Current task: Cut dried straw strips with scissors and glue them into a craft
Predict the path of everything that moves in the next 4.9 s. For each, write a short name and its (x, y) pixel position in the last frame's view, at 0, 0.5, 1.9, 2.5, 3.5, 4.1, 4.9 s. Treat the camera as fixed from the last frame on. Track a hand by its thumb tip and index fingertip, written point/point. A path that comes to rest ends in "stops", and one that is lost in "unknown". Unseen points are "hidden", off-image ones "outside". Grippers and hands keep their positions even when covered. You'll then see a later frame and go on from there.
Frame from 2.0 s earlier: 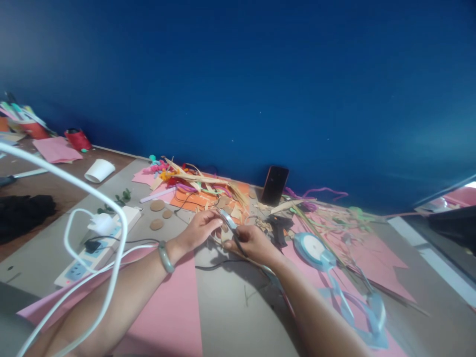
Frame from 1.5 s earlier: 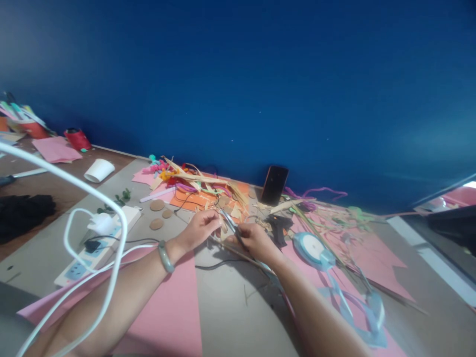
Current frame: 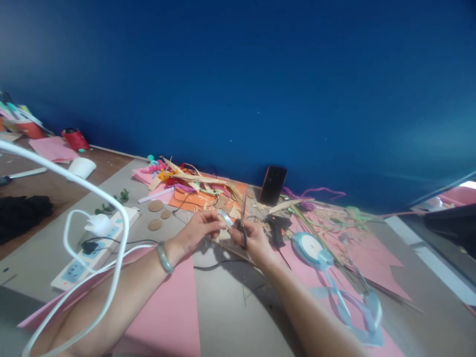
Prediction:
black-handled scissors: (242, 220) (233, 231) (231, 229) (235, 228) (233, 227) (229, 230) (227, 228)
light blue ribbon: (228, 220) (228, 222) (237, 216) stops
left hand: (226, 225)/(222, 225) (220, 216)/(220, 220) (219, 214)/(215, 218) (218, 211)/(213, 215) stops
right hand: (228, 229)/(235, 237) (226, 238)/(237, 241) (224, 237)/(243, 244) (223, 235)/(228, 231) (223, 238)/(233, 243) (220, 244)/(234, 246) (219, 241)/(237, 249)

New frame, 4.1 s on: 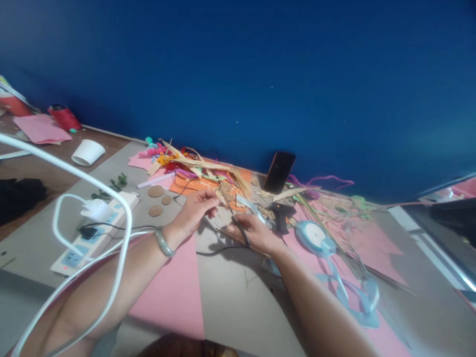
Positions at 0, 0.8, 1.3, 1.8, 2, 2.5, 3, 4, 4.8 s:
black-handled scissors: (234, 218) (232, 216) (245, 207) (248, 206) (250, 205) (253, 202) (244, 211) (231, 218) (232, 216)
short dried straw strip: (221, 198) (220, 198) (223, 204) (232, 214) (230, 205) (233, 216) (229, 211) (221, 197) (219, 195)
left hand: (221, 200)/(218, 201) (222, 200)/(217, 202) (225, 204)/(220, 205) (229, 218)/(229, 211) (227, 205)/(224, 203) (233, 216)/(230, 219) (230, 212)/(225, 214) (221, 200)/(218, 202) (219, 195)/(214, 198)
right hand: (225, 231)/(239, 234) (224, 229)/(241, 236) (232, 213)/(242, 228) (233, 215)/(240, 221) (235, 216)/(240, 220) (238, 214)/(242, 218) (230, 220)/(235, 222) (222, 231)/(235, 235) (223, 231)/(228, 231)

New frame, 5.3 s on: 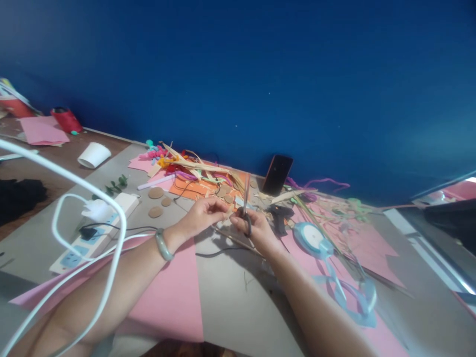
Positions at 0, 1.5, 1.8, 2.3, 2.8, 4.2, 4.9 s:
black-handled scissors: (245, 208) (233, 218) (233, 219) (233, 219) (233, 220) (244, 208) (251, 205)
short dried straw strip: (231, 210) (219, 198) (218, 198) (217, 197) (217, 197) (221, 204) (232, 216)
left hand: (229, 215)/(227, 213) (221, 202)/(219, 203) (221, 201)/(219, 203) (221, 201)/(218, 204) (220, 201)/(218, 203) (226, 207)/(222, 210) (235, 221)/(229, 223)
right hand: (231, 218)/(235, 223) (224, 228)/(235, 232) (222, 229)/(236, 233) (222, 228)/(240, 234) (223, 229)/(242, 234) (229, 217)/(234, 224) (235, 216)/(240, 222)

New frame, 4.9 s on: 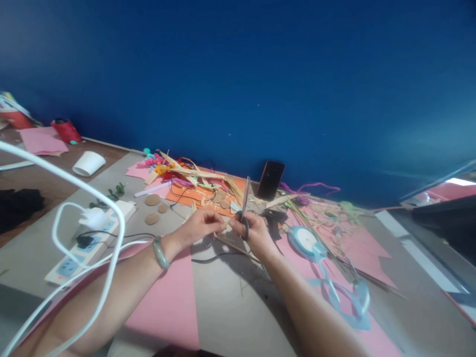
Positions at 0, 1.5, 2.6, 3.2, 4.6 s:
black-handled scissors: (244, 210) (227, 224) (230, 222) (238, 214) (229, 220)
short dried straw strip: (226, 221) (218, 210) (216, 212) (225, 221) (214, 208)
left hand: (229, 226)/(224, 228) (219, 209)/(217, 211) (219, 211)/(216, 212) (225, 225)/(222, 221) (218, 213)/(214, 210)
right hand: (229, 221)/(234, 226) (215, 236)/(229, 238) (219, 228)/(234, 237) (224, 223)/(230, 229) (223, 237)/(241, 237)

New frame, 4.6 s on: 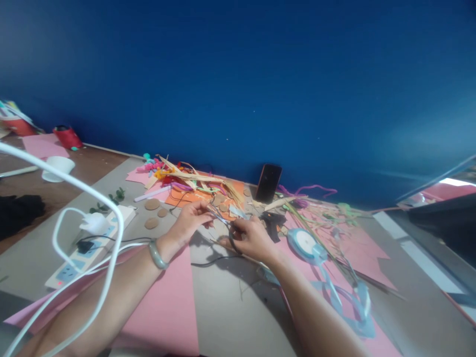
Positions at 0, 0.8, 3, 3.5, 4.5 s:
black-handled scissors: (227, 223) (232, 221) outside (253, 208) (252, 206)
left hand: (216, 216)/(213, 214) (216, 215)/(212, 215) (209, 236)/(216, 245) (207, 235)/(214, 242) (194, 209)/(197, 210)
right hand: (222, 240)/(240, 239) (227, 231)/(245, 236) unknown

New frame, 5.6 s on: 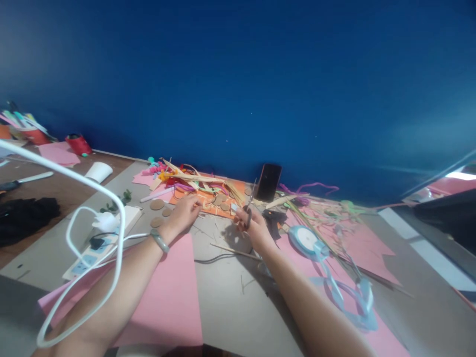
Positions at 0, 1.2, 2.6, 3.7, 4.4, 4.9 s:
black-handled scissors: (250, 203) (251, 205) (226, 225) (227, 225) (237, 214) (235, 216)
short dried straw strip: (202, 205) (225, 226) (216, 215) (215, 215) (220, 223) (221, 224)
left hand: (199, 205)/(201, 208) (227, 228)/(223, 233) (215, 213)/(215, 217) (215, 213)/(212, 218) (220, 215)/(218, 221) (223, 218)/(220, 221)
right hand: (237, 209)/(238, 217) (231, 217)/(238, 216) (219, 235)/(234, 241) (220, 234)/(238, 242) (224, 224)/(229, 230) (225, 228)/(226, 234)

